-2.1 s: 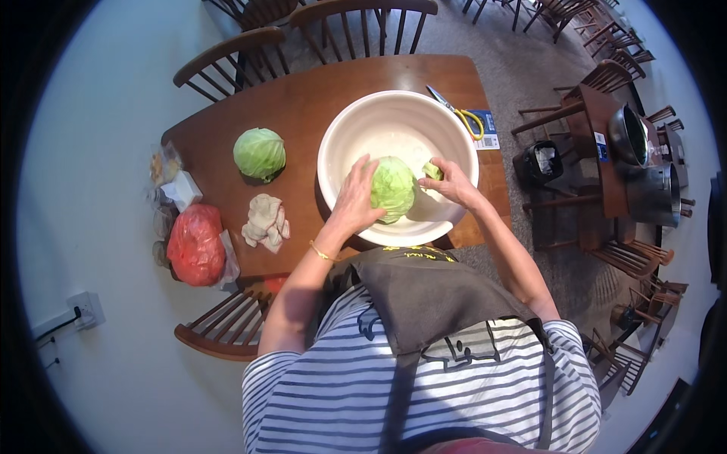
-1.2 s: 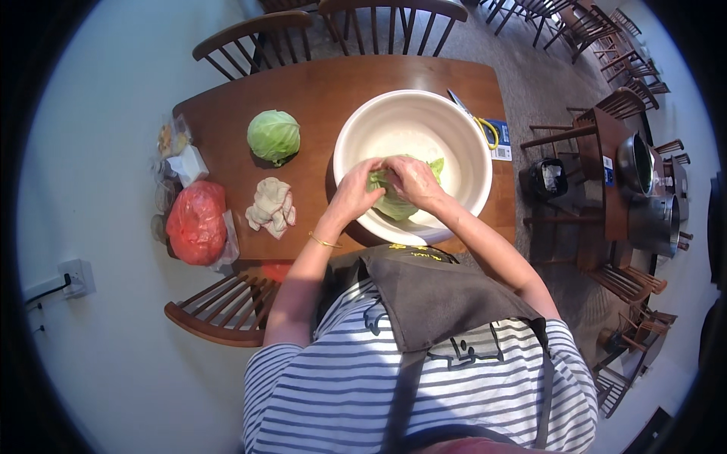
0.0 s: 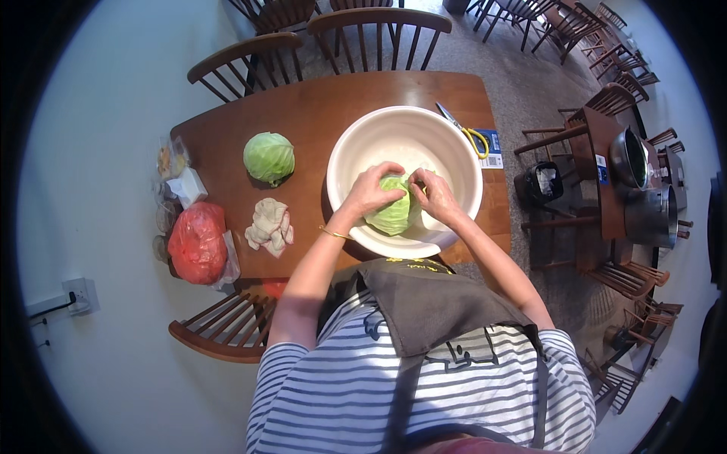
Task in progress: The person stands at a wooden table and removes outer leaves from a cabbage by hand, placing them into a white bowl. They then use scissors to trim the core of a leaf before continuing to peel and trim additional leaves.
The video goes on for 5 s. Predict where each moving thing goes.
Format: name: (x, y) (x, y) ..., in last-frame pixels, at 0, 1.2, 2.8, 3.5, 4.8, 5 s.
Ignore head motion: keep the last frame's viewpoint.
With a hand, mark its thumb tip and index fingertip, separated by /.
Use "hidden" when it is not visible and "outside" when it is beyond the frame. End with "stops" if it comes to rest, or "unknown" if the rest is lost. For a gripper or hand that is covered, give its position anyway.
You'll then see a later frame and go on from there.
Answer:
left hand: (402, 183)/(401, 177) (389, 179)/(388, 174) (408, 213)/(392, 189) (403, 220)/(382, 172) (411, 213)/(400, 173) (411, 212)/(399, 172)
right hand: (411, 187)/(412, 183) (394, 172)/(394, 169) (397, 184)/(406, 156) (407, 184)/(408, 179) (409, 191)/(415, 187) (421, 186)/(419, 184)

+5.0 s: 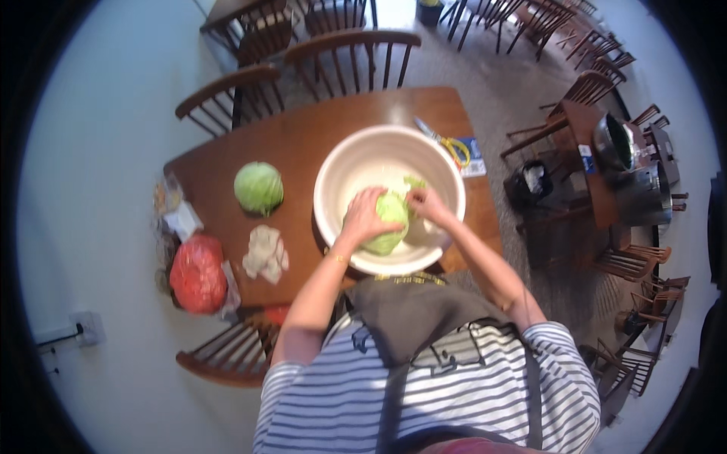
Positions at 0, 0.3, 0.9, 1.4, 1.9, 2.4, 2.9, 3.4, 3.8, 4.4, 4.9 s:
pale green cabbage: (383, 222) (385, 223) (385, 223) (384, 223) (383, 223) (382, 223) (381, 222) (382, 222) (382, 214) (388, 204) (382, 203)
right hand: (408, 201)/(405, 200) (420, 197)/(417, 192) (417, 212)/(414, 205) (415, 203)/(412, 203) (416, 182)/(415, 189) (420, 183)/(421, 176) (386, 193)/(386, 190) (403, 175)/(400, 162) (395, 196)/(405, 193) (406, 213)/(416, 180) (379, 210)/(383, 186)

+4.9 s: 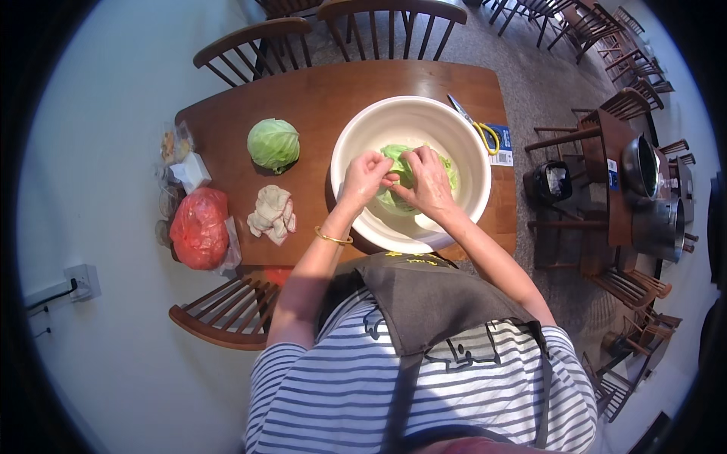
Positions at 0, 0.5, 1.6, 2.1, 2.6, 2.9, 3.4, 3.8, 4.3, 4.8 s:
pale green cabbage: (404, 179) (407, 186) (398, 185) (399, 166) (397, 163) (398, 162) (398, 166) (398, 166) (391, 178) (395, 175)
large white bowl: (410, 174) (410, 174) (410, 174) (410, 174) (410, 174) (410, 174) (410, 174) (409, 178) (402, 186) (405, 186)
left hand: (390, 161)/(390, 166) (410, 172)/(406, 151) (432, 173)/(433, 162) (420, 158)/(420, 145) (414, 158)/(412, 127) (411, 150)/(411, 138) (415, 134)/(415, 133) (421, 130)/(421, 131) (392, 148)/(385, 116) (399, 141)/(402, 148)
right hand: (399, 186)/(407, 161) (414, 167)/(411, 154) (448, 143)/(444, 137) (433, 162)/(440, 138) (421, 159)/(420, 139) (424, 143)/(419, 137) (424, 131)/(421, 126) (444, 100)/(442, 101) (471, 184)/(476, 158) (439, 155)/(447, 144)

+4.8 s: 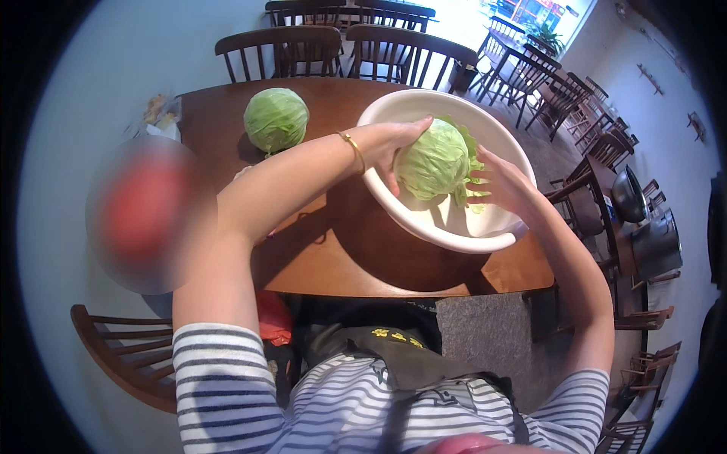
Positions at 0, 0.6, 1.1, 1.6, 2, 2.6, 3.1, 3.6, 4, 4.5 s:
pale green cabbage: (432, 159) (430, 92) (378, 77) (385, 82) (464, 192) (454, 203) (457, 199) (459, 196) (466, 193) (471, 195)
large white bowl: (445, 170) (445, 170) (438, 151) (408, 102) stops
left hand: (438, 120)/(428, 150) (387, 56)/(427, 80) (304, 60)/(385, 67) (321, 54)/(384, 75) (428, 184)/(433, 160) (422, 198)/(415, 179) (460, 185)/(443, 161) (472, 167)/(441, 183) (483, 169)/(442, 184) (492, 178)/(452, 183)
right hand: (477, 148)/(474, 155) (498, 117)/(499, 83) (471, 220)/(470, 198) (447, 121)/(455, 91) (506, 209)/(471, 192) (472, 221)/(473, 204) (473, 210)/(483, 183) (497, 182)/(467, 183) (499, 188)/(498, 175) (489, 215)/(494, 197)

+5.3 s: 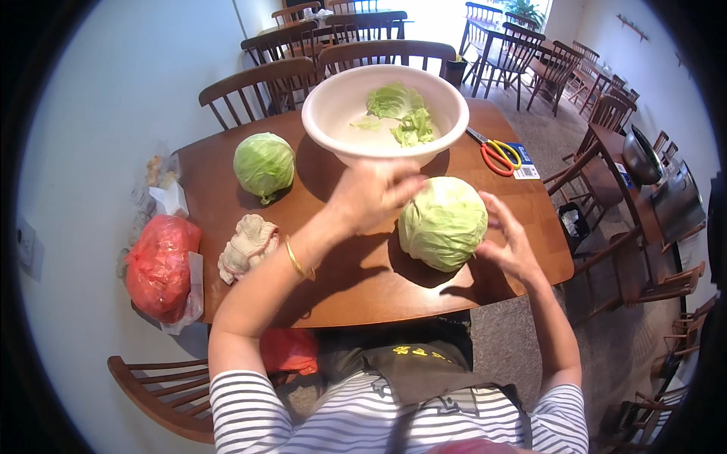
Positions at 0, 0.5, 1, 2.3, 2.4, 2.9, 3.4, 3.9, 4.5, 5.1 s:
large cabbage leaf: (393, 101) (393, 101) (398, 126) (382, 93) (373, 93) (379, 97) (391, 122) (381, 122) (379, 115) (380, 128)
left hand: (423, 183)/(412, 166) (409, 123)/(393, 130) (414, 99)/(409, 100) (366, 93)/(368, 86) (358, 92)/(362, 84) (377, 100)/(379, 94) (380, 116)/(384, 107) (368, 110)/(370, 104) (378, 122)/(377, 108) (382, 130)/(384, 120)
right hand: (472, 242)/(484, 191) (455, 136)/(441, 123) (492, 138)/(488, 117) (452, 80)/(448, 78) (437, 76)/(429, 78) (404, 95)/(405, 94) (399, 93)/(397, 93) (406, 104)/(407, 108) (417, 106)/(414, 104) (406, 106)/(403, 101)

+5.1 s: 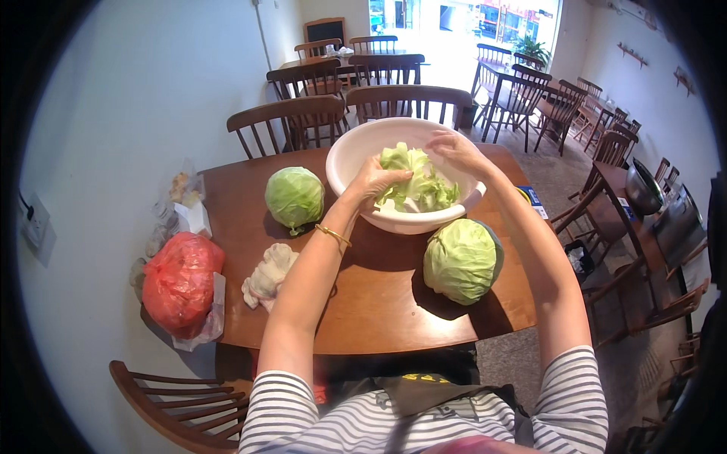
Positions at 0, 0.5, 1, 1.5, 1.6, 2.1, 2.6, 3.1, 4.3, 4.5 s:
large cabbage leaf: (409, 173) (398, 172) (396, 169) (402, 165) (413, 143) (412, 165) (409, 171) (415, 177) (412, 178) (406, 175)
left hand: (409, 175)/(410, 165) (409, 186)/(411, 172) (407, 171)/(406, 163) (405, 172)/(400, 162) (390, 152)/(392, 148) (403, 172)/(410, 160) (407, 170)/(411, 168) (407, 181)/(411, 180) (402, 176)/(401, 170) (399, 170)/(399, 164)
right hand: (428, 152)/(425, 148) (415, 168)/(417, 166) (421, 146)/(419, 140) (412, 159)/(409, 152) (428, 142)/(425, 137) (422, 138)/(414, 143) (418, 162)/(419, 158) (407, 171)/(408, 169) (439, 149)/(435, 144) (410, 168)/(407, 164)

